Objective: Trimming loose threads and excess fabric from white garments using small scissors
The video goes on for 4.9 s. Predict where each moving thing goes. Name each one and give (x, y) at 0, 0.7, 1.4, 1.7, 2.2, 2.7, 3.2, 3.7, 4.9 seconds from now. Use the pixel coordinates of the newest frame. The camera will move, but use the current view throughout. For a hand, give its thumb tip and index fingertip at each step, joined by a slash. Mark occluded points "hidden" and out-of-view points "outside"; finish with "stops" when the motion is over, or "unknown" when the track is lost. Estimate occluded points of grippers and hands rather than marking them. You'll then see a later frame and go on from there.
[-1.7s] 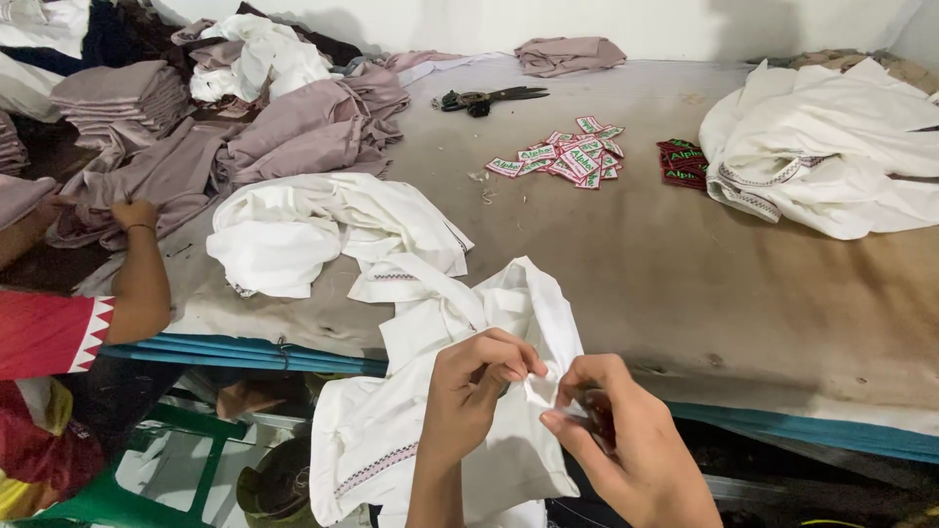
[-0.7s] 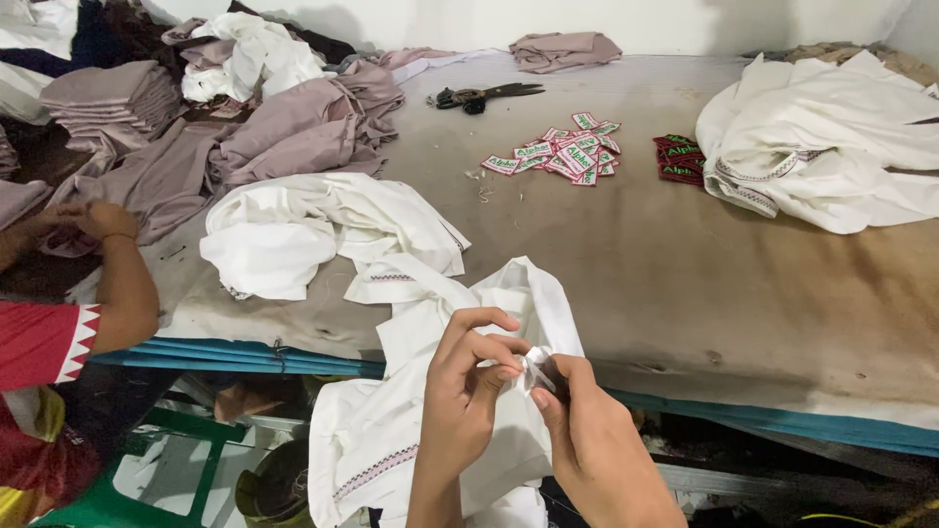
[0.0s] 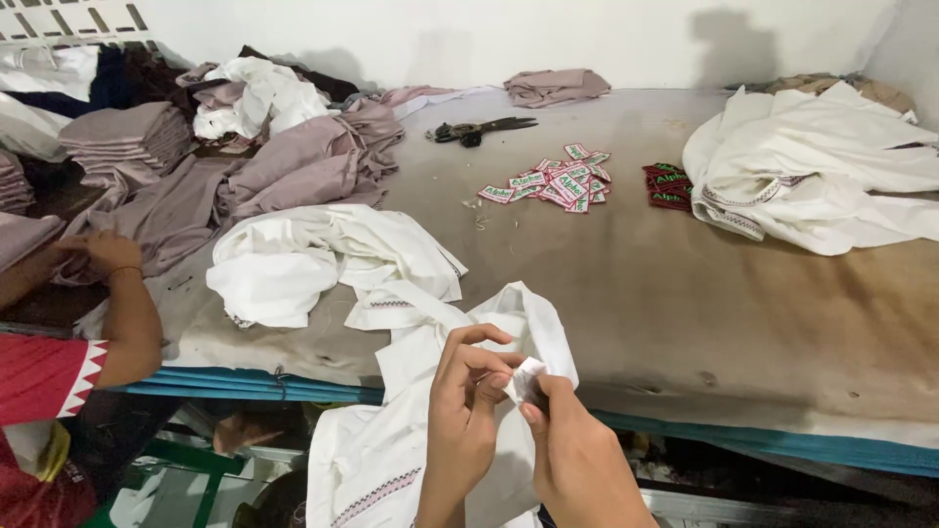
white garment with embroidered trim: (411, 414) (408, 415) (414, 419) (410, 418) (459, 419) (420, 427) (418, 428) (420, 419) (424, 423)
small thread snips: (537, 393) (528, 383) (532, 373) (532, 390) (596, 390) (619, 402) (624, 400) (609, 391) (624, 400)
left hand: (498, 367)/(508, 375) (500, 369)/(508, 383) (508, 366)/(517, 383) (480, 357)/(489, 370) (440, 347)/(419, 296) (546, 374)/(551, 373) (568, 404)/(555, 362) (541, 366)/(543, 358) (555, 384)/(554, 381)
right hand: (532, 409)/(535, 398) (529, 395)/(538, 383) (533, 395)/(541, 374) (509, 391)/(536, 364) (555, 373)/(552, 368) (568, 376)/(559, 383) (575, 376)/(565, 379) (573, 392)/(600, 370) (563, 382)/(578, 392)

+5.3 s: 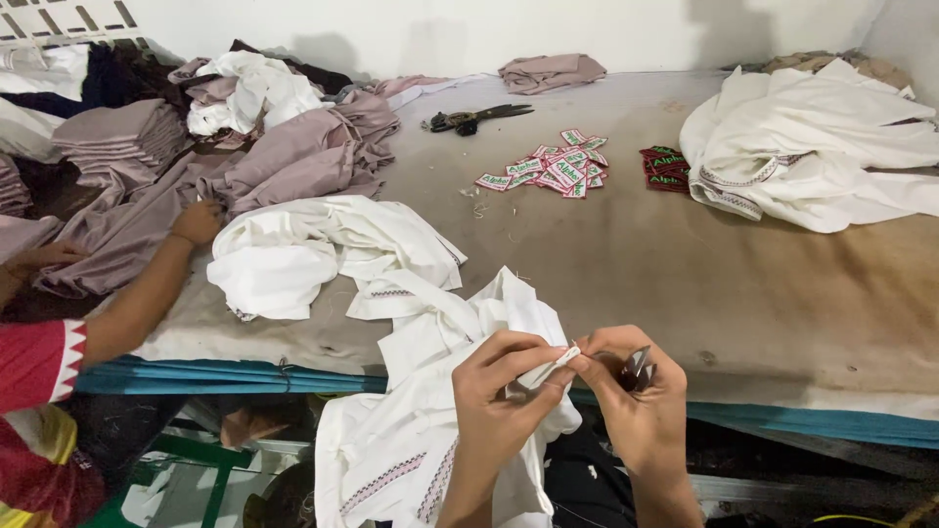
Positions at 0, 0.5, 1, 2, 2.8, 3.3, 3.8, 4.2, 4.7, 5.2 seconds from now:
white garment with embroidered trim: (430, 403) (423, 403) (422, 403) (429, 404) (420, 405) (421, 405) (422, 405) (417, 406) (415, 406) (488, 429)
small thread snips: (637, 373) (590, 366) (571, 355) (566, 365) (565, 360) (554, 361) (552, 363) (591, 356) (593, 393) (588, 398)
left hand: (575, 366)/(563, 352) (528, 352)/(537, 343) (537, 357)/(544, 350) (541, 356)/(527, 361) (541, 348)/(505, 346) (538, 366)/(513, 346) (541, 367)/(515, 349) (522, 342)/(504, 349) (481, 338)/(473, 350) (474, 337)/(461, 343)
right hand: (575, 357)/(586, 356) (580, 378)/(583, 370) (566, 363)/(561, 360) (568, 377)/(571, 366) (566, 368)/(564, 362) (582, 366)/(559, 360) (580, 359)/(563, 365) (573, 369)/(581, 348) (531, 413)/(554, 383) (540, 397)/(526, 400)

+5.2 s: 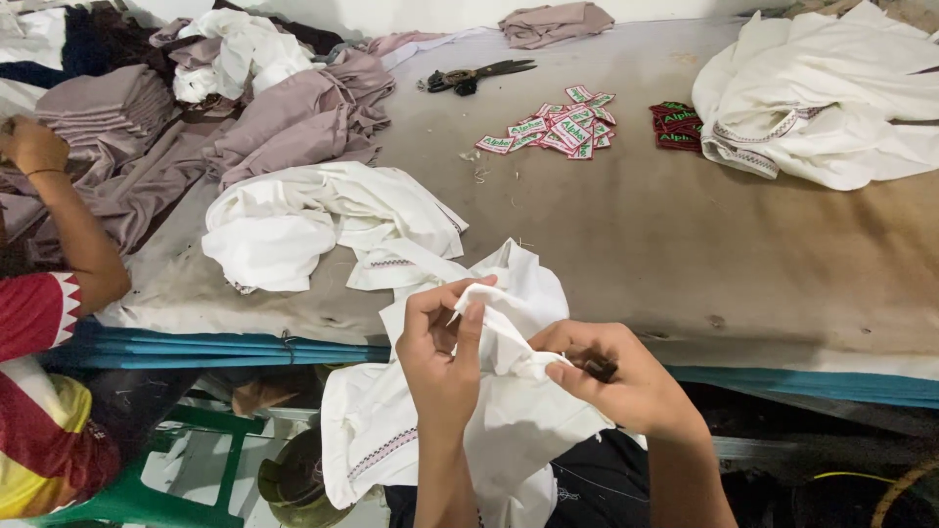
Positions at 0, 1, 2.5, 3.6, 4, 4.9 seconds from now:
white garment with embroidered trim: (491, 399) (414, 363) (427, 360) (447, 363) (453, 363) (449, 370)
small thread snips: (596, 365) (614, 348) (607, 359) (571, 332) (573, 326) (567, 320)
left hand: (475, 305)/(462, 312) (557, 354)/(544, 333) (537, 321)/(544, 331) (538, 315)/(542, 318) (551, 319)/(555, 324) (552, 317)/(556, 321)
right hand: (545, 365)/(531, 369) (563, 352)/(559, 368) (564, 345)/(548, 334) (574, 349)/(582, 334) (576, 335)/(578, 328) (582, 333)/(579, 335)

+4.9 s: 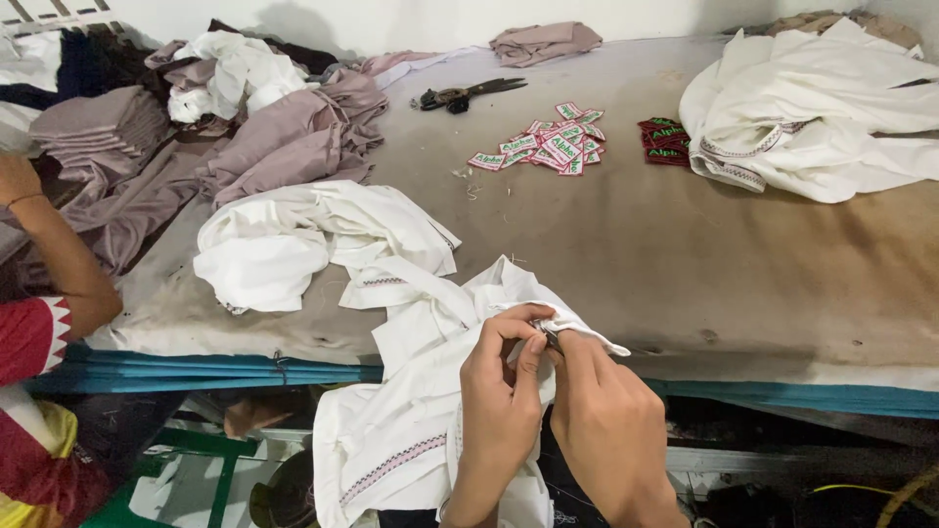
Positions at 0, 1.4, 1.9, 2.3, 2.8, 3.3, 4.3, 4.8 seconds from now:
white garment with embroidered trim: (433, 393) (409, 396) (420, 398) (421, 396) (429, 395) (432, 395) stops
small thread snips: (552, 339) (626, 341) (625, 341) (620, 342) (618, 329) (615, 327) (565, 335) (588, 322)
left hand: (535, 337)/(539, 341) (521, 358)/(532, 374) (564, 356)/(548, 337) (547, 342)/(550, 334) (543, 328)/(545, 333) (539, 321)/(540, 330) (550, 324)/(551, 329) (521, 313)/(527, 320)
right hand: (566, 352)/(563, 354) (586, 334)/(561, 340) (586, 341)/(560, 339) (584, 340)/(560, 337) (576, 321)/(577, 309) (594, 337)/(616, 307) (571, 365)/(569, 343) (564, 328)/(581, 314)

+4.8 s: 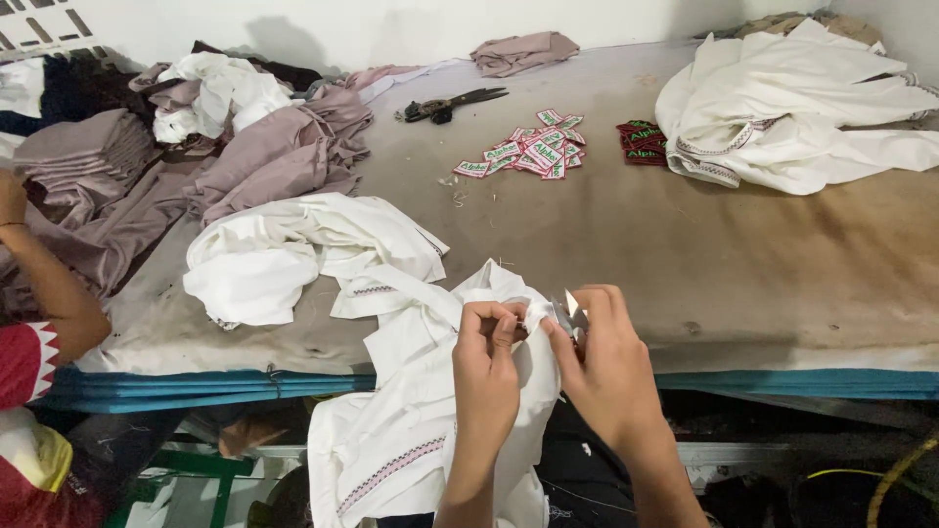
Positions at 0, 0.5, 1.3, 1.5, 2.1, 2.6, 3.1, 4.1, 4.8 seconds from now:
white garment with embroidered trim: (428, 396) (428, 396) (417, 390) (404, 394) (381, 391) (383, 398) (395, 363) (403, 369) (408, 374)
small thread snips: (572, 320) (532, 345) (530, 337) (551, 360) (586, 337) (597, 299) (538, 239) (557, 315) (551, 315)
left hand: (507, 313)/(513, 320) (506, 316)/(513, 323) (510, 327)/(494, 316) (486, 321)/(468, 319) (463, 317)/(450, 328) (524, 331)/(535, 306) (504, 304)/(503, 319) (510, 301)/(521, 316) (514, 309)/(524, 322)
right hand: (549, 326)/(565, 312) (532, 363)/(542, 342) (513, 338)/(532, 327) (507, 351)/(516, 332) (556, 327)/(560, 333) (567, 308)/(561, 302) (502, 247)/(496, 212) (541, 324)/(553, 316) (544, 323)/(553, 319)

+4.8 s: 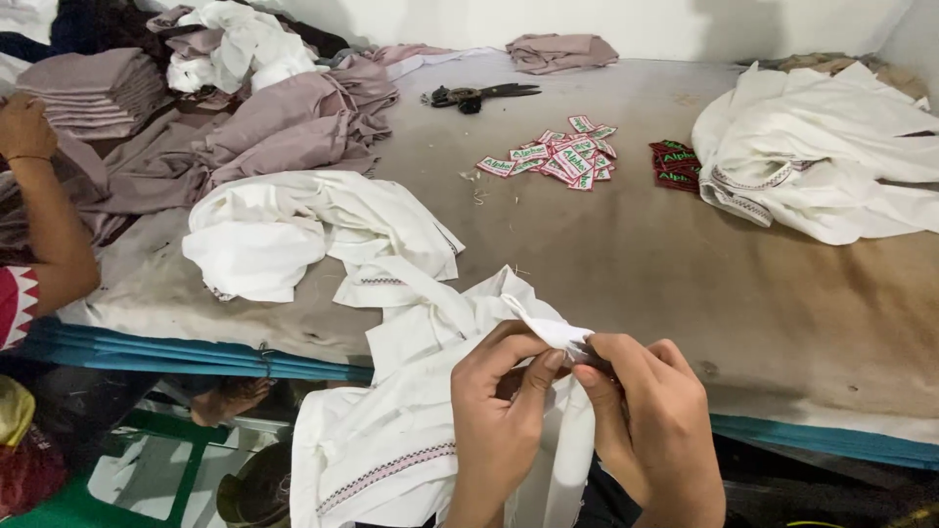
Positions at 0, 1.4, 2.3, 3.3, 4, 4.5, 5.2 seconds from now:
white garment with embroidered trim: (430, 403) (434, 415) (440, 416) (449, 415) (454, 415) (453, 418) (416, 414)
small thread snips: (593, 356) (584, 363) (602, 375) (613, 371) (604, 363) (629, 362) (712, 368)
left hand: (558, 348)/(566, 362) (561, 359)/(560, 370) (571, 371)/(572, 375) (576, 375)/(579, 375) (579, 404)/(558, 406) (565, 407)/(547, 414) (564, 412)/(558, 381)
right hand: (586, 366)/(593, 361) (588, 375)/(593, 374) (599, 390)/(605, 395) (620, 377)/(635, 415) (606, 378)/(601, 367) (635, 373)/(626, 372) (671, 349)/(644, 368)

